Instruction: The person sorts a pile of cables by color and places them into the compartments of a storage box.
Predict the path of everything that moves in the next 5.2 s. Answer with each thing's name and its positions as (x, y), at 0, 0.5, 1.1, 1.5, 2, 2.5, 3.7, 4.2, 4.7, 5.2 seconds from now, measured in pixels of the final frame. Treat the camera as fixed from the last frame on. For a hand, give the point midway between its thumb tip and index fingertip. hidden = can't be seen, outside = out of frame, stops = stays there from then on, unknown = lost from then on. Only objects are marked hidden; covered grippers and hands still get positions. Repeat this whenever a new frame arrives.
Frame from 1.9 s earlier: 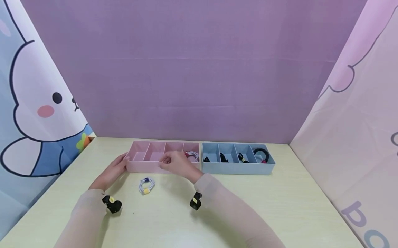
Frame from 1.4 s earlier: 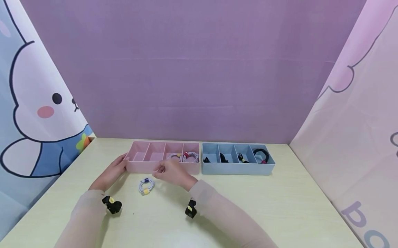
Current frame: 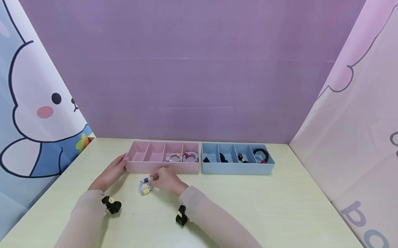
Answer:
coiled white cable with blue and yellow ties: (146, 186) (146, 186) (146, 189) (146, 189) (146, 187) (145, 185) (145, 174) (147, 167) (150, 160) (151, 154)
right hand: (147, 182) (145, 184) (147, 185) (148, 185) (148, 183) (148, 181) (147, 170) (150, 164) (154, 157) (155, 152)

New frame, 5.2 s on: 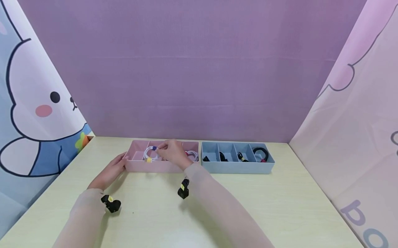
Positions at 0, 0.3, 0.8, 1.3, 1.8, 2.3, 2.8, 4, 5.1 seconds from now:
right hand: (155, 151) (156, 150) (155, 149) (157, 149) (157, 150) (156, 151) (158, 153) (177, 160) (206, 167)

